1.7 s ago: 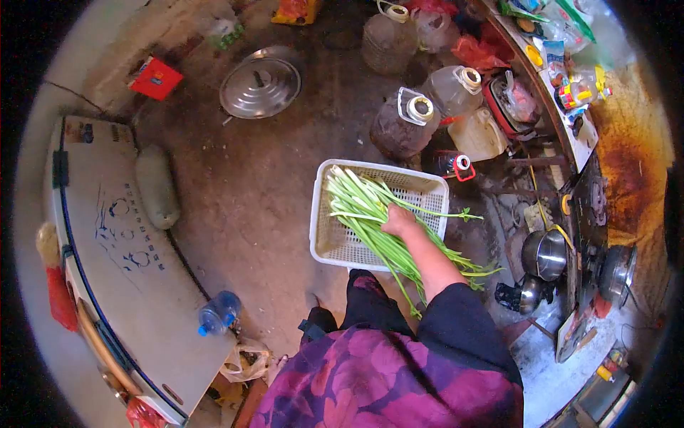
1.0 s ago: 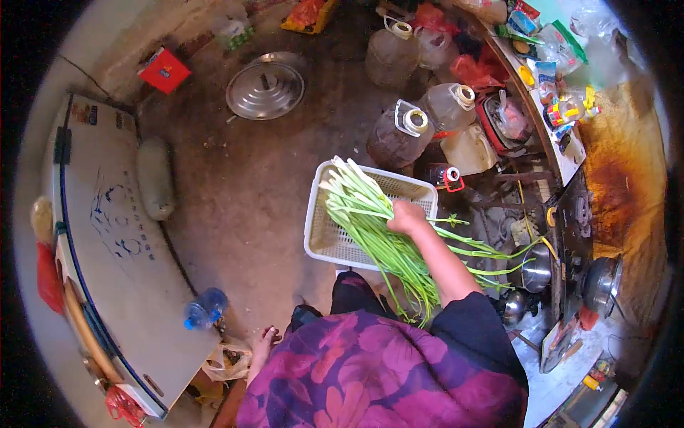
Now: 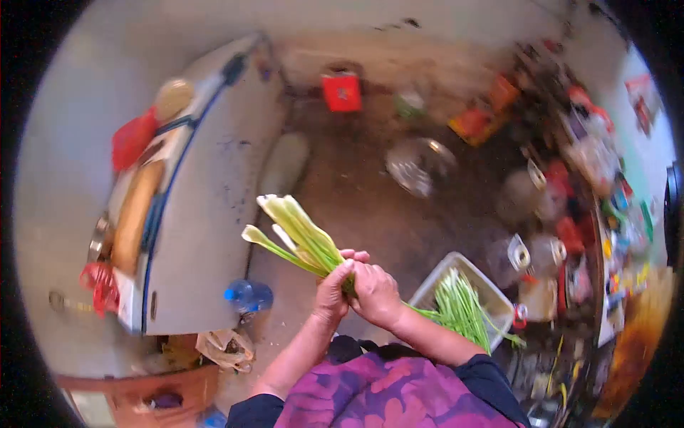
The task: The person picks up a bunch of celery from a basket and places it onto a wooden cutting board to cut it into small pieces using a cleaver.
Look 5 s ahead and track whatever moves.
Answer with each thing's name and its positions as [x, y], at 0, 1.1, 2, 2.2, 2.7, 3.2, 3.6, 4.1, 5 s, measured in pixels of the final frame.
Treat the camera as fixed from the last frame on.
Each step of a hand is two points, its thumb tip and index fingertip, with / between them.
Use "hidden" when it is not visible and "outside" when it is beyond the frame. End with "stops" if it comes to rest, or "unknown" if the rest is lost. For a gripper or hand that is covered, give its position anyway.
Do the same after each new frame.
bunch of celery stalks: [342, 273] [96, 248] [137, 224] [132, 225] [129, 226] [123, 220] [127, 226] [128, 229] [123, 212]
left hand: [350, 263]/[352, 251] [99, 237]/[95, 233] [139, 218]/[132, 211] [132, 219]/[123, 212] [132, 216]/[128, 215] [124, 210]/[122, 209] [119, 224]/[118, 223] [123, 228]/[120, 227] [115, 197]/[114, 197]
right hand: [354, 288]/[356, 272] [207, 208]/[208, 196] [178, 160]/[179, 154] [159, 148]/[158, 141] stops

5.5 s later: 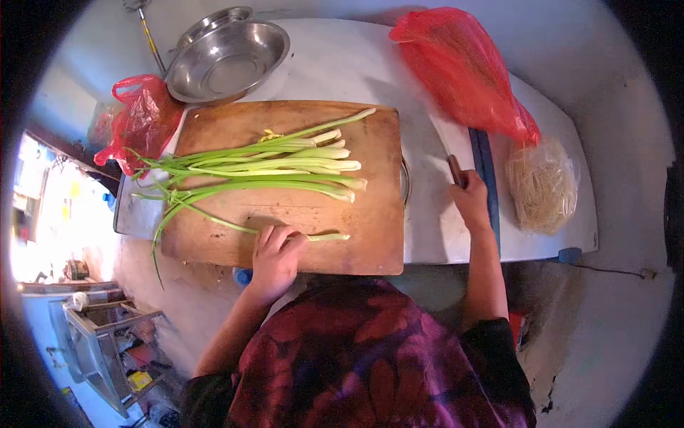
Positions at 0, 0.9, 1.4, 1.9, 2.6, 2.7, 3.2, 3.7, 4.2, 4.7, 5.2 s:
bunch of celery stalks: [262, 167] [266, 164] [246, 162] [238, 162] [236, 160] [236, 160] [242, 161] [234, 159] [237, 161] [237, 162] [244, 163]
cleaver with dark wooden handle: [445, 144] [404, 166] [352, 202] [329, 200] [326, 193] [326, 191] [319, 193] [330, 197] [329, 199] [349, 206] [397, 223]
left hand: [297, 248]/[301, 240] [279, 210]/[275, 189] [253, 197]/[262, 187] [258, 197]/[252, 189] [256, 196]/[253, 188] [257, 196]/[253, 188] [258, 198]/[252, 190] [246, 201]/[248, 194] stops
right hand: [454, 186]/[460, 177] [448, 217]/[455, 209] [403, 231]/[407, 221] [377, 218]/[383, 210] [373, 206]/[380, 197] [373, 202]/[380, 194] [373, 197]/[382, 188] [369, 216]/[381, 210] [373, 221]/[378, 200] [396, 226]/[399, 207] [454, 247]/[460, 236]

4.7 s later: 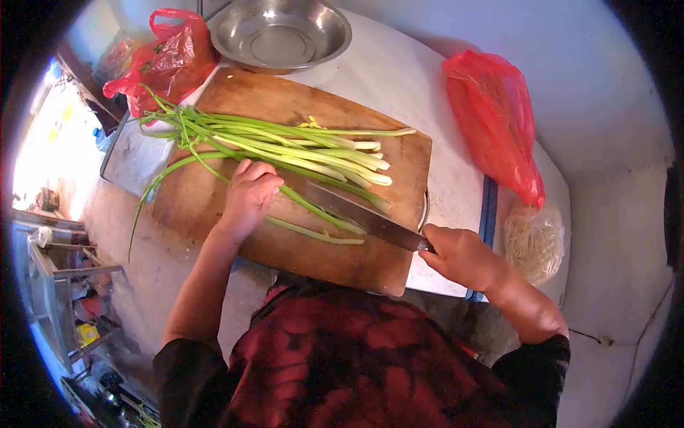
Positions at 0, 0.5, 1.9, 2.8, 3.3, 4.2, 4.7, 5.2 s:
bunch of celery stalks: [276, 144] [281, 147] [288, 151] [295, 156] [299, 152] [292, 153] stops
cleaver with dark wooden handle: [374, 223] [414, 250] [414, 249] [417, 237] [423, 227] [399, 207] [381, 206] [379, 200]
left hand: [275, 187]/[279, 182] [272, 190]/[279, 183] [284, 203]/[294, 191] [314, 198]/[309, 194] [319, 207]/[313, 201] [300, 190]/[307, 184] stops
right hand: [422, 255]/[430, 239] [462, 284]/[470, 276] [444, 291]/[450, 287] [454, 278]/[460, 277] [461, 277]/[467, 275] [454, 246]/[460, 246] [438, 233]/[445, 229] [439, 229]/[443, 223]

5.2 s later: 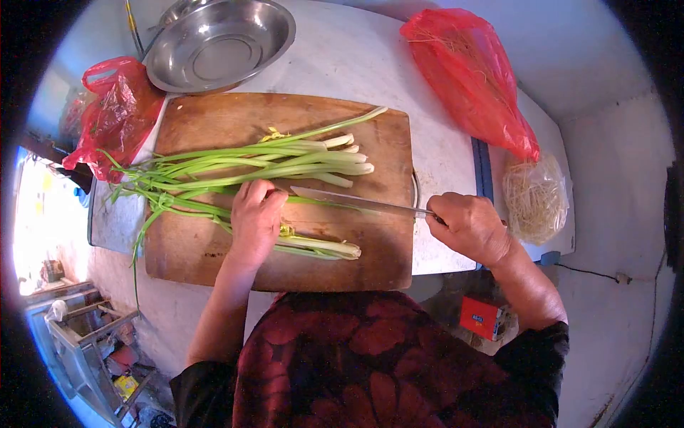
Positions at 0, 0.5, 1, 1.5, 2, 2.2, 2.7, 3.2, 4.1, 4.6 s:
cleaver with dark wooden handle: [361, 201] [364, 193] [371, 198] [377, 193] [415, 208] [435, 219] [440, 220] [422, 241] [422, 231] [414, 232]
left hand: [278, 204]/[283, 197] [277, 202]/[283, 195] [277, 201]/[284, 194] [278, 202]/[284, 194] [278, 204]/[283, 196] [276, 208]/[282, 198] [326, 246]/[335, 226] [306, 209]/[304, 195] [274, 213]/[284, 200] [271, 213]/[273, 197]
right hand: [432, 219]/[435, 211] [430, 205]/[435, 198] [440, 204]/[441, 193] [433, 199]/[437, 194] [466, 218]/[471, 217] [482, 237]/[488, 237] [470, 271]/[477, 266] [450, 290]/[457, 282] [442, 281]/[448, 278] [445, 280]/[450, 278]

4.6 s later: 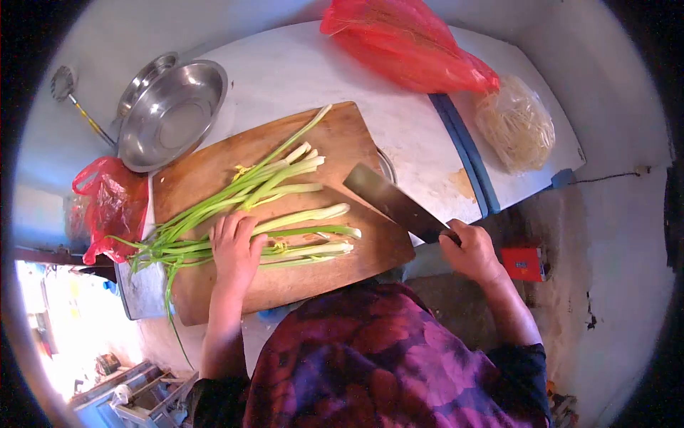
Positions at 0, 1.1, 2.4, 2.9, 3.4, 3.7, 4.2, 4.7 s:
bunch of celery stalks: [237, 212] [229, 221] [232, 214] [231, 214] [235, 216] [234, 215] [230, 214] [222, 217]
cleaver with dark wooden handle: [395, 204] [301, 205] [382, 184] [412, 189] [416, 179] [394, 202] [360, 202] [363, 180]
left hand: [261, 236]/[255, 222] [246, 230]/[246, 226] [245, 230]/[246, 227] [250, 213]/[243, 208] [250, 228]/[247, 218] [246, 222]/[239, 209] [243, 210]/[239, 200] [247, 218]/[246, 206]
right hand: [443, 239]/[449, 236] [358, 193]/[372, 183] [431, 178]/[439, 170] [461, 203]/[471, 200] [458, 205]/[468, 206] [450, 221]/[462, 220] [416, 211]/[432, 207] [409, 200]/[422, 198]

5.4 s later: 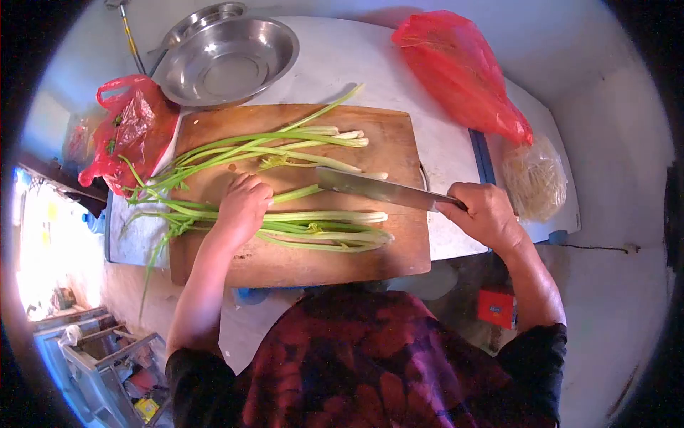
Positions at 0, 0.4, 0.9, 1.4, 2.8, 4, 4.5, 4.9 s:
bunch of celery stalks: [262, 188] [259, 189] [260, 190] [259, 189] [267, 188] [273, 183] stops
cleaver with dark wooden handle: [383, 190] [352, 188] [347, 185] [347, 184] [443, 194] [420, 198] [393, 187] [384, 186]
left hand: [269, 201]/[267, 199] [270, 199]/[269, 194] [272, 203]/[271, 199] [272, 205]/[272, 202] [289, 209]/[287, 203] [305, 189]/[305, 189] stops
right hand: [442, 206]/[458, 205] [416, 191]/[437, 186] [409, 183]/[429, 176] [409, 179]/[421, 168] [482, 214]/[492, 214] [464, 218]/[476, 219] [447, 199]/[462, 196] [444, 193]/[459, 190]

